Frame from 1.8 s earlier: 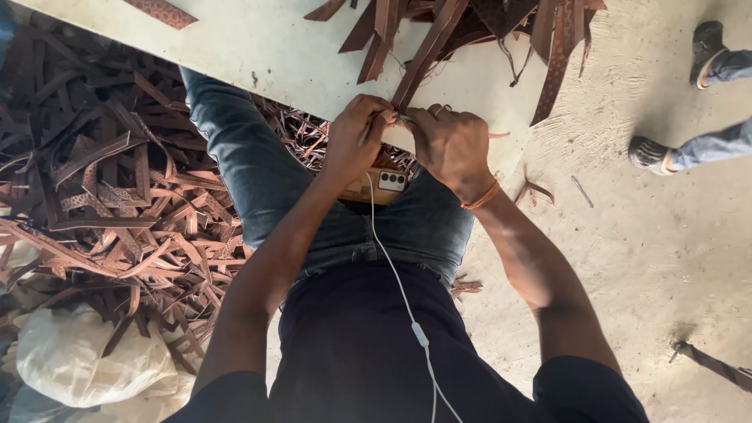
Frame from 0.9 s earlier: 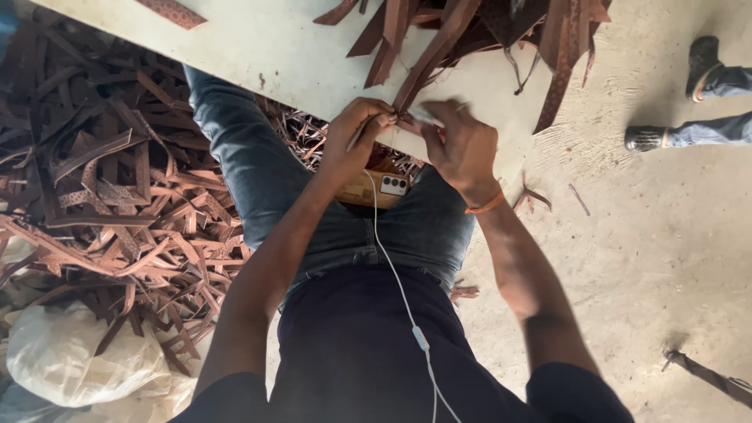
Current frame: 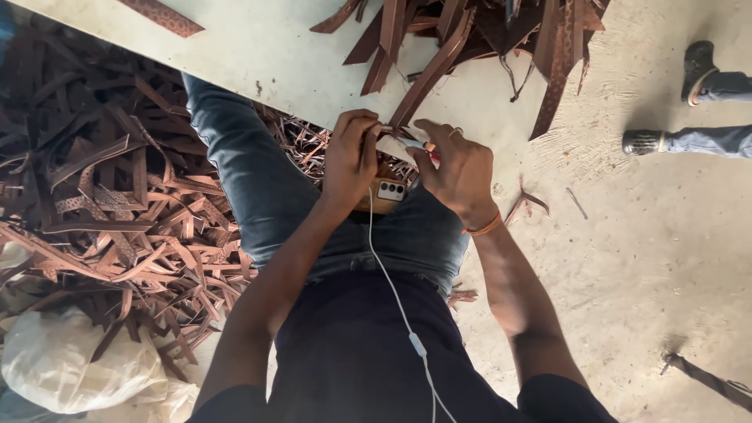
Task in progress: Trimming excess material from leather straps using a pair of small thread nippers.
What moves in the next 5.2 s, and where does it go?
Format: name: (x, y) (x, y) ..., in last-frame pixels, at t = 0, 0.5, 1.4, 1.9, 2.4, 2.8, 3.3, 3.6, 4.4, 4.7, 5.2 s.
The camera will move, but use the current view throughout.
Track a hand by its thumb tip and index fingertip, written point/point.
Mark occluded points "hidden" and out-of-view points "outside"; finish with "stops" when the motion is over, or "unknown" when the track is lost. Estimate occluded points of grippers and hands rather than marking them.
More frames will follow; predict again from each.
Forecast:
small red-handled thread nippers: (418, 145) (411, 138) (403, 128) (437, 174) (545, 165) (675, 153) (691, 92) (699, 61) (502, 147) (441, 173) (424, 147)
brown V-shaped leather strap: (412, 100) (406, 100) (403, 97) (440, 134) hidden hidden hidden hidden hidden hidden hidden
brown V-shaped leather strap: hidden hidden hidden hidden hidden hidden hidden hidden (401, 132) (390, 116) (397, 109)
left hand: (374, 128)/(376, 123) (372, 133)/(368, 130) (357, 123)/(360, 125) (242, 142)/(245, 139) (307, 144)/(305, 132) (306, 134)/(307, 130) (308, 134)/(307, 134) (311, 128)/(308, 128) (392, 147)/(398, 140) (386, 147)/(385, 131) (384, 138)/(382, 122)
right hand: (413, 146)/(420, 123) (409, 141)/(410, 128) (405, 128)/(408, 133) (435, 175)/(430, 154) (293, 184)/(272, 152) (667, 115)/(638, 104) (560, 162)/(543, 164) (686, 25)/(660, 27) (403, 177)/(398, 179) (433, 166)/(439, 156) (421, 151)/(426, 126)

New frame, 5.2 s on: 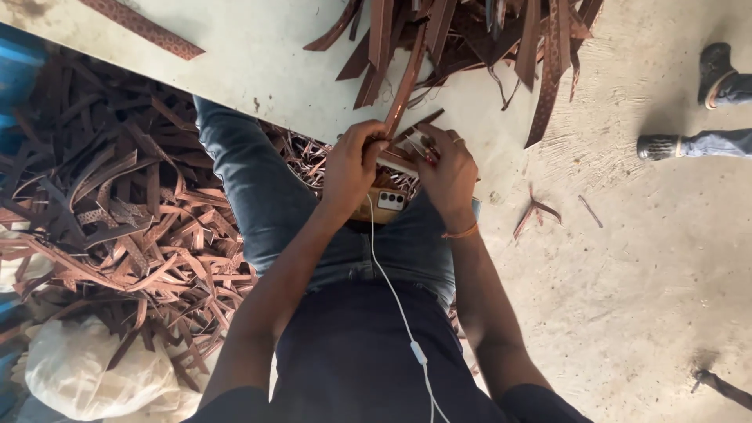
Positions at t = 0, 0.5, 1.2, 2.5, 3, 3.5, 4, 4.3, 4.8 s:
small red-handled thread nippers: (423, 149) (428, 136) (419, 159) (414, 149) (401, 145) (403, 146) (396, 140) (398, 140) (401, 144)
left hand: (384, 143)/(381, 127) (388, 153)/(377, 139) (380, 145)/(383, 139) (380, 152)/(379, 136) (383, 153)/(380, 138) (376, 138)/(378, 138) (378, 149)/(380, 140) (383, 158)/(381, 138) (377, 143)/(377, 139)
right hand: (420, 153)/(424, 129) (426, 139)/(426, 125) (413, 157)/(415, 142) (414, 148)/(415, 134) (409, 146)/(406, 139) (408, 147)/(404, 140) (406, 140)/(401, 132) (404, 140)/(405, 134) (409, 146)/(406, 140)

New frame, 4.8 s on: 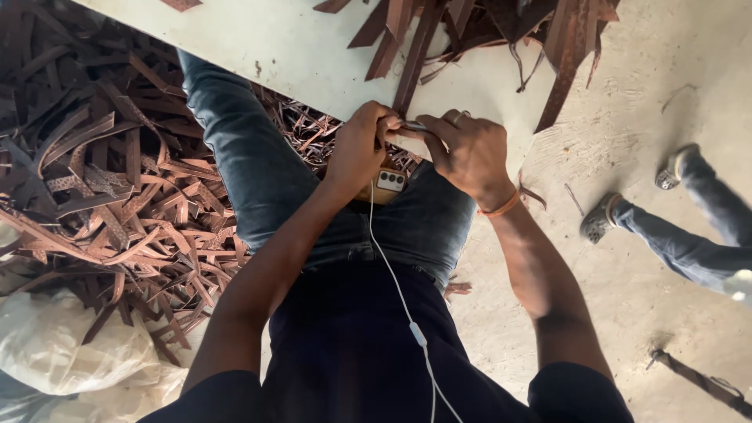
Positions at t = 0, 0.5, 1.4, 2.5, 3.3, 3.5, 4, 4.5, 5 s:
small red-handled thread nippers: (415, 127) (409, 123) (404, 119) (409, 125) (401, 118) stops
left hand: (386, 123)/(387, 119) (388, 116)/(388, 117) (385, 140)/(380, 121) (364, 131)/(363, 115) (368, 119)/(368, 115) (364, 113)/(369, 113) (360, 108)/(370, 112) (354, 107)/(367, 112) (354, 106)/(365, 112)
right hand: (423, 130)/(420, 123) (422, 126)/(420, 122) (407, 126)/(408, 111) (408, 128)/(410, 115) (400, 120)/(403, 112) (402, 120)/(401, 111) (399, 125)/(401, 113) (391, 126)/(395, 113) (393, 129)/(394, 112)

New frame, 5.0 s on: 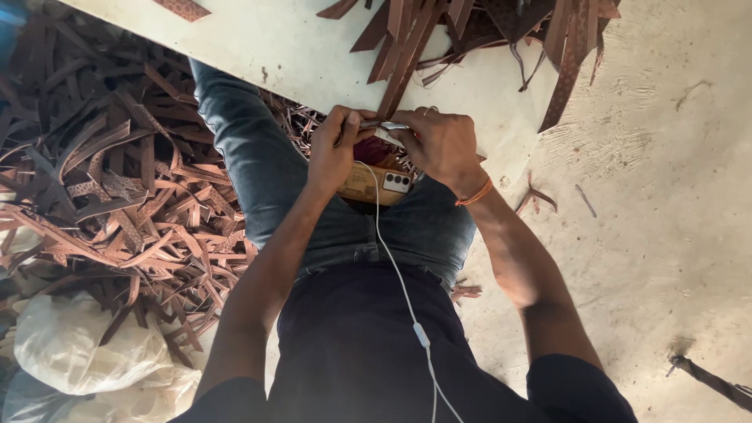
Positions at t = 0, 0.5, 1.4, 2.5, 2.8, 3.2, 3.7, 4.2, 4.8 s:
small red-handled thread nippers: (397, 126) (420, 155) (562, 15) (470, 194) (542, 192) (432, 156) (430, 126) (418, 152) (446, 151)
brown V-shaped leather strap: (395, 92) (414, 110) hidden hidden hidden hidden hidden hidden hidden
brown V-shaped leather strap: hidden hidden hidden (401, 177) (434, 164) (401, 99) (399, 93) (406, 102) (407, 106)
left hand: (355, 113)/(367, 118) (305, 135)/(320, 136) (325, 128)/(326, 124) (366, 155)/(358, 109) (410, 179)/(416, 167) (406, 119)/(388, 115) (393, 135)/(395, 120) (401, 154)/(400, 127) (391, 128)/(391, 128)
right hand: (394, 134)/(394, 117) (422, 158)/(423, 141) outside/(536, 8) (455, 201)/(444, 189) (505, 146)/(517, 143) (430, 157)/(430, 131) (433, 132)/(430, 111) (403, 148)/(409, 146) (422, 143)/(430, 127)

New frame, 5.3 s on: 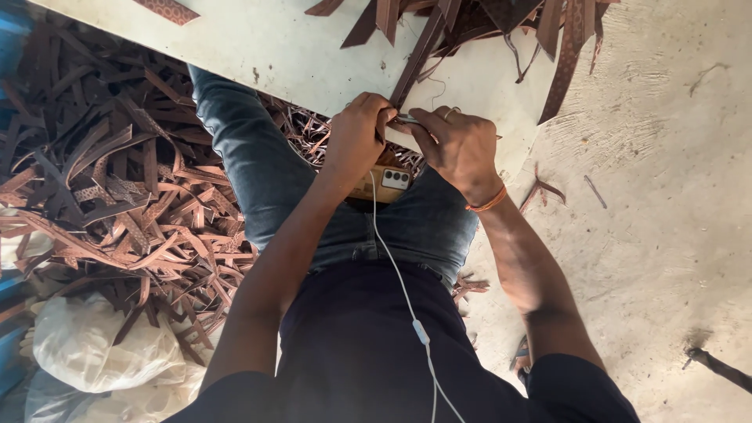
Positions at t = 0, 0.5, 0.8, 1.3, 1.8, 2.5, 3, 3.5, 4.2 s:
small red-handled thread nippers: (408, 120) (409, 120) (406, 119) (425, 130) (406, 114) (412, 115) (409, 118) (416, 122) (405, 111)

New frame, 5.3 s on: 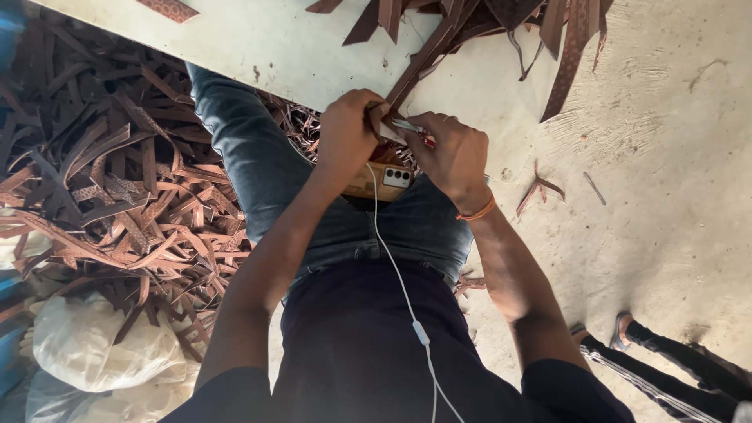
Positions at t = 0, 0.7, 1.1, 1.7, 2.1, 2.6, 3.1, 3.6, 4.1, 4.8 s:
small red-handled thread nippers: (414, 129) (410, 124) (407, 123) (408, 125) (398, 116) (393, 110) (398, 118) (392, 115) (396, 111) (390, 160)
brown V-shaped leather strap: (402, 89) (401, 89) (401, 90) (399, 90) (391, 81) (392, 80) (385, 83) (388, 82) (399, 84) (382, 102)
left hand: (383, 106)/(380, 104) (382, 108)/(376, 109) (382, 112)/(377, 112) (380, 105)/(372, 110) (369, 99)/(368, 100) (373, 106)/(368, 103) (360, 106)/(357, 102) (356, 98)/(356, 102) (355, 102)/(358, 104) (264, 153)/(267, 154)
right hand: (405, 129)/(413, 122) (401, 123)/(411, 118) (397, 123)/(409, 118) (396, 123)/(406, 118) (391, 115)/(399, 112) (389, 112)/(403, 109) (388, 120)/(397, 111) (382, 115)/(391, 110) (392, 117)/(402, 112) (381, 166)/(393, 133)

